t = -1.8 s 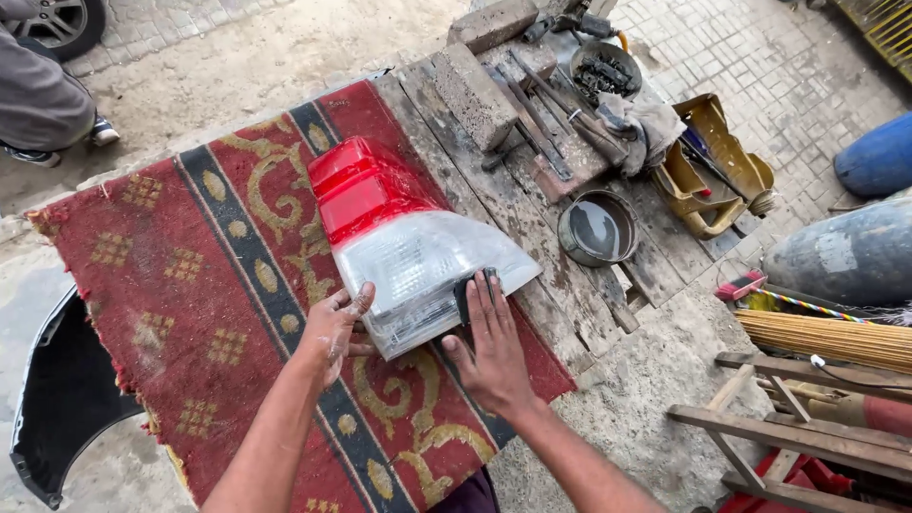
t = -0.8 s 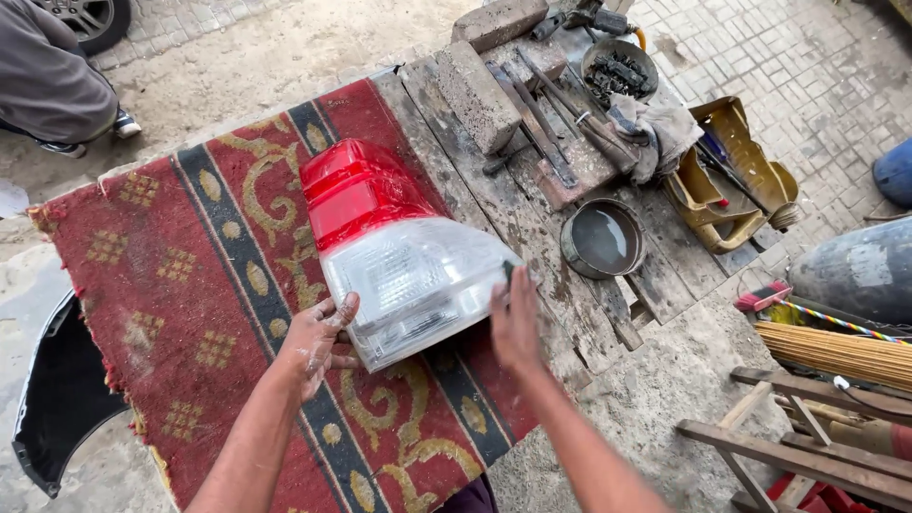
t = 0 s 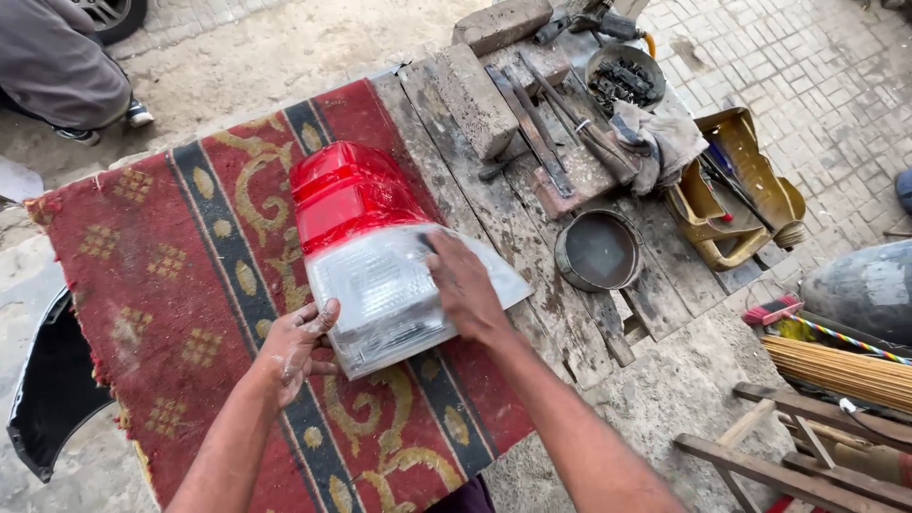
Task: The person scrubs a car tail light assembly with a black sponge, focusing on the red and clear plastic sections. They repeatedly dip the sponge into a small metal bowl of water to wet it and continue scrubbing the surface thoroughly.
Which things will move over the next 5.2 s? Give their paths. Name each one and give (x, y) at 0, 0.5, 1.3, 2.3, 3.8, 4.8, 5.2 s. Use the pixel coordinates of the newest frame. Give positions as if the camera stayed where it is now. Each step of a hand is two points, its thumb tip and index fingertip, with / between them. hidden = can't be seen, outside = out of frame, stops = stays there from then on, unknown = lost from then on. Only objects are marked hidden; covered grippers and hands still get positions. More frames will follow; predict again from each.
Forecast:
black scrubbing sponge: (429, 244) (508, 276) (491, 297) (506, 284) (380, 356) (508, 276) (459, 254)
right hand: (422, 252)/(423, 232) (502, 289)/(516, 267) (464, 315)/(497, 285) (491, 286)/(513, 275) (343, 424)/(366, 355) (509, 272)/(518, 262) (467, 255)/(470, 243)

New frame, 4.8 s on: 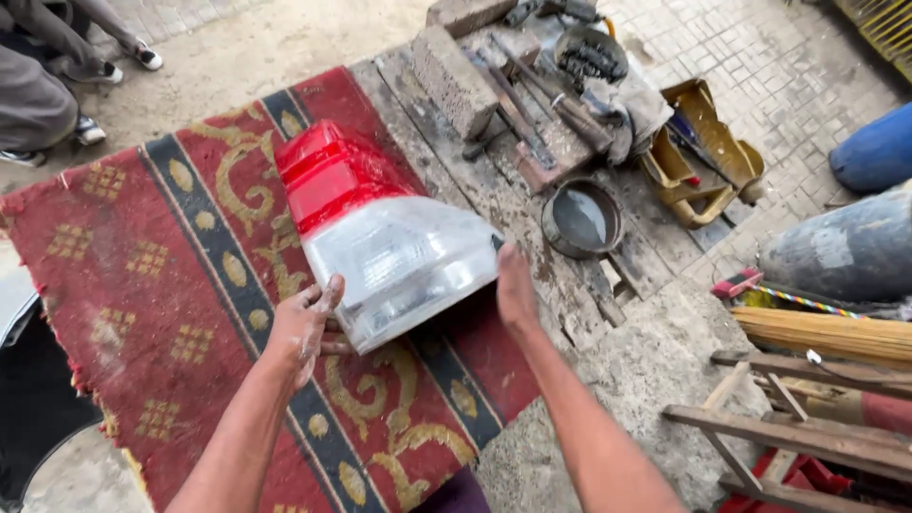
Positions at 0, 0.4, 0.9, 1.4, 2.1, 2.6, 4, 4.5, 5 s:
red and clear car tail light: (378, 237) (373, 232) (373, 233) (370, 235) (363, 235) (359, 231) (372, 235) stops
black scrubbing sponge: (499, 247) (451, 226) (380, 195) (372, 218) (359, 254) (343, 287) (455, 273) (460, 263) (438, 286)
left hand: (341, 272)/(330, 287) (333, 272)/(327, 289) (333, 278)/(324, 286) (347, 269)/(338, 287) (327, 280)/(334, 282) (248, 263)/(310, 283) (326, 273)/(332, 292) stops
right hand: (501, 240)/(506, 235) (457, 230)/(458, 221) (390, 189)/(379, 202) (378, 182)/(385, 199) (328, 307)/(325, 258) (326, 349)/(324, 291) (432, 286)/(465, 258) (423, 283)/(465, 255) (376, 324)/(436, 270)

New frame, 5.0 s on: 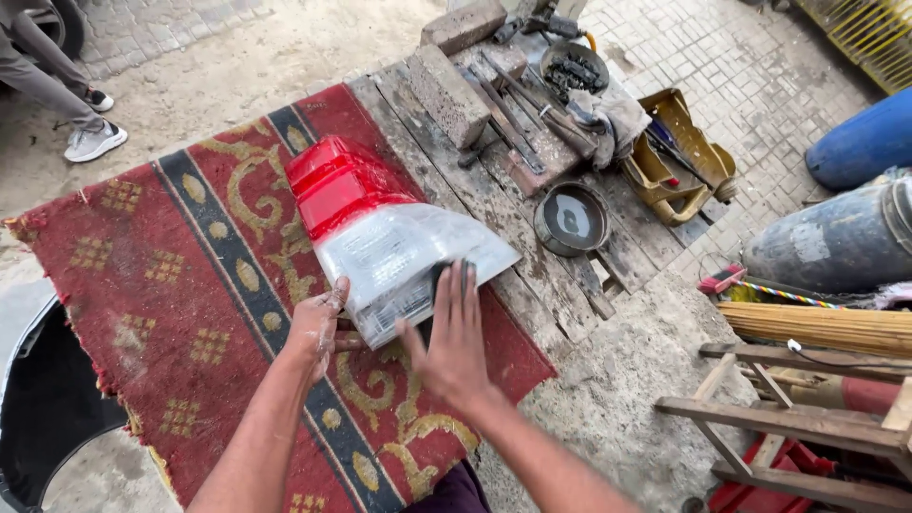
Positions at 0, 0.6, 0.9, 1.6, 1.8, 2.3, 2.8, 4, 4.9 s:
black scrubbing sponge: (447, 281) (463, 255) (468, 252) (475, 248) (419, 287) (474, 260) (442, 277) (477, 258) (407, 235)
right hand: (394, 317)/(445, 267) (424, 277)/(468, 249) (424, 273)/(471, 247) (421, 284)/(469, 246) (394, 355)/(414, 290) (440, 294)/(477, 252) (392, 331)/(441, 271) (452, 274)/(481, 252) (418, 185)/(420, 194)

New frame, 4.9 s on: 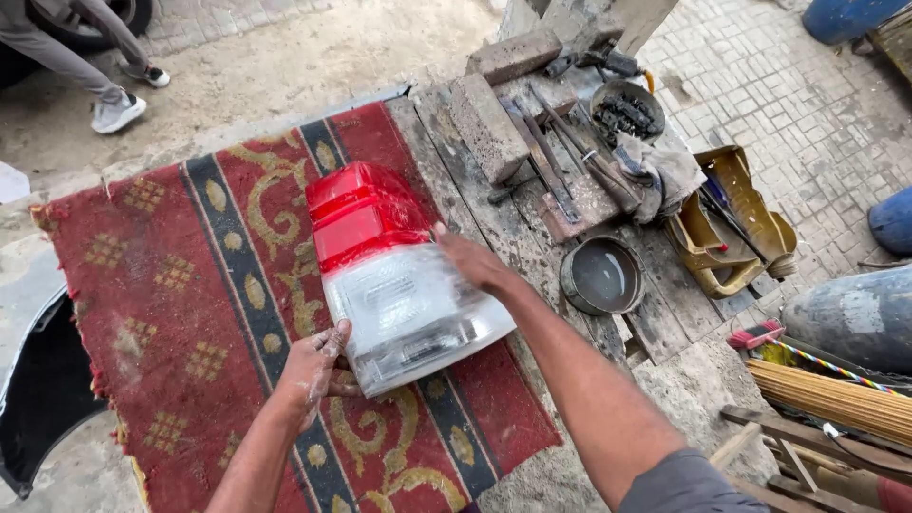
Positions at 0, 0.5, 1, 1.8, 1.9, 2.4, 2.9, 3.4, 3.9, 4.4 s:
black scrubbing sponge: (418, 284) (374, 265) (360, 278) (428, 351) (482, 316) (509, 286) (496, 301) (469, 298) (434, 295) (521, 302)
left hand: (347, 322)/(363, 333) (346, 336)/(361, 349) (284, 307)/(351, 318) (336, 314)/(363, 328) (338, 317)/(352, 325) (338, 315)/(344, 326) (332, 312)/(353, 320) (334, 314)/(357, 331) stops
right hand: (438, 229)/(440, 232) (330, 320)/(336, 278) (313, 329)/(328, 288) (392, 414)/(422, 352) (456, 344)/(492, 307) (512, 294)/(523, 283) (470, 323)/(502, 295) (469, 241)/(460, 248) (421, 336)/(432, 280) (520, 308)/(516, 295)

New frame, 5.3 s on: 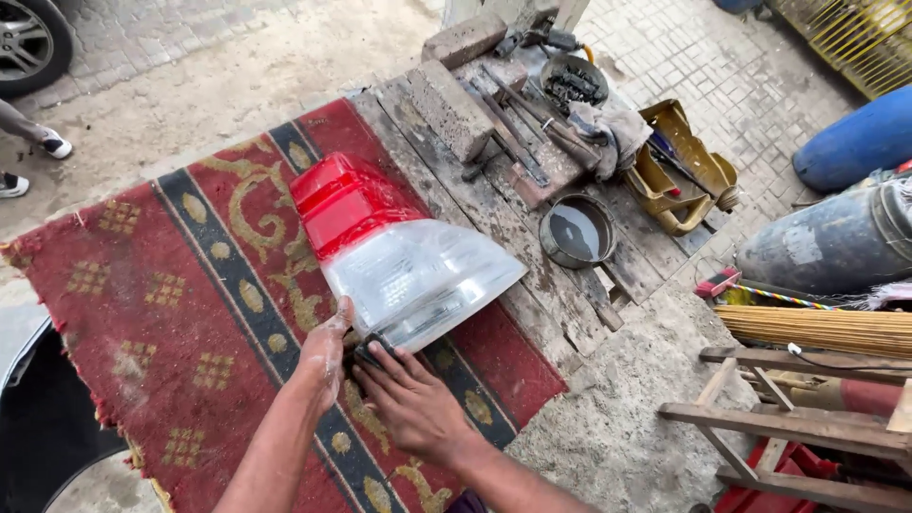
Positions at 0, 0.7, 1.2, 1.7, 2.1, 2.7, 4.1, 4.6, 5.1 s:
red and clear car tail light: (389, 254) (394, 258) (394, 237) (408, 221) (409, 256) (433, 259) (442, 244) (424, 256) (413, 259)
black scrubbing sponge: (370, 351) (548, 320) (558, 259) (539, 253) (532, 224) (475, 231) (572, 216) (617, 206) (537, 210)
left hand: (348, 294)/(355, 317) (340, 229)/(351, 251) (352, 249)/(334, 255) (434, 276)/(370, 250) (429, 350)/(377, 300) (422, 197)/(379, 192) (410, 175)/(376, 229) (391, 186)/(370, 217) (369, 183)/(354, 212)
right hand: (367, 409)/(356, 366) (556, 349)/(557, 291) (565, 265)/(565, 234) (546, 253)/(544, 239) (547, 214)/(541, 175) (476, 248)/(460, 207) (591, 215)/(585, 212) (629, 215)/(628, 211) (538, 206)/(532, 185)

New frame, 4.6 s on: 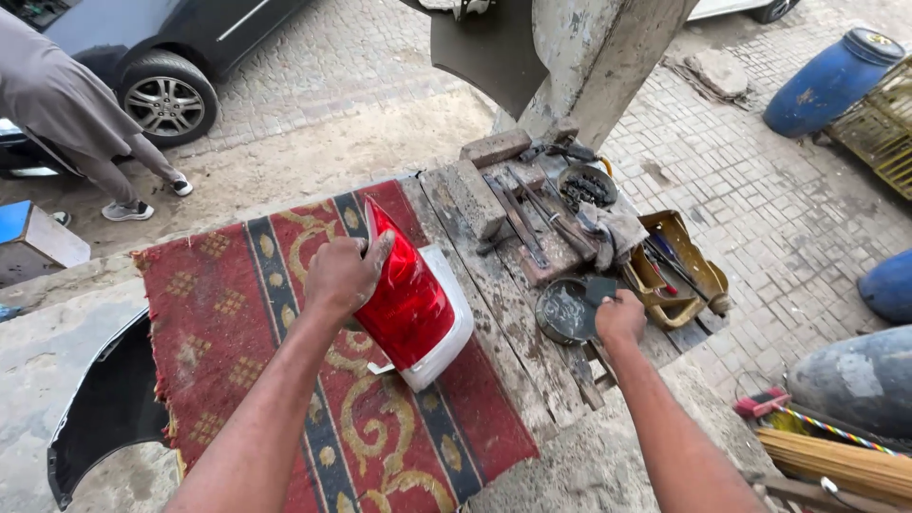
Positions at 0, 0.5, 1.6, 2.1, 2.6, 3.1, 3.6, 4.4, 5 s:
red and clear car tail light: (410, 302) (401, 303) (406, 306) (391, 291) (389, 300) (394, 294) (391, 303) (383, 286) (394, 308)
black scrubbing sponge: (600, 291) (509, 280) hidden hidden (418, 304) (378, 281) (378, 243) (369, 276) (367, 235)
left hand: (392, 247)/(376, 268) (374, 242)/(365, 263) (350, 228)/(357, 294) (375, 248)/(354, 265) (359, 235)/(348, 275) (358, 238)/(360, 264) (362, 230)/(366, 250) (333, 233)/(348, 255) (360, 219)/(374, 238)
right hand: (609, 299)/(610, 296) (508, 277)/(508, 260) (358, 212)/(352, 204) (386, 294)/(405, 259) (328, 344)/(395, 290) (361, 312)/(362, 268) (351, 276)/(362, 239) (326, 338)/(338, 277) (375, 215)/(358, 215)

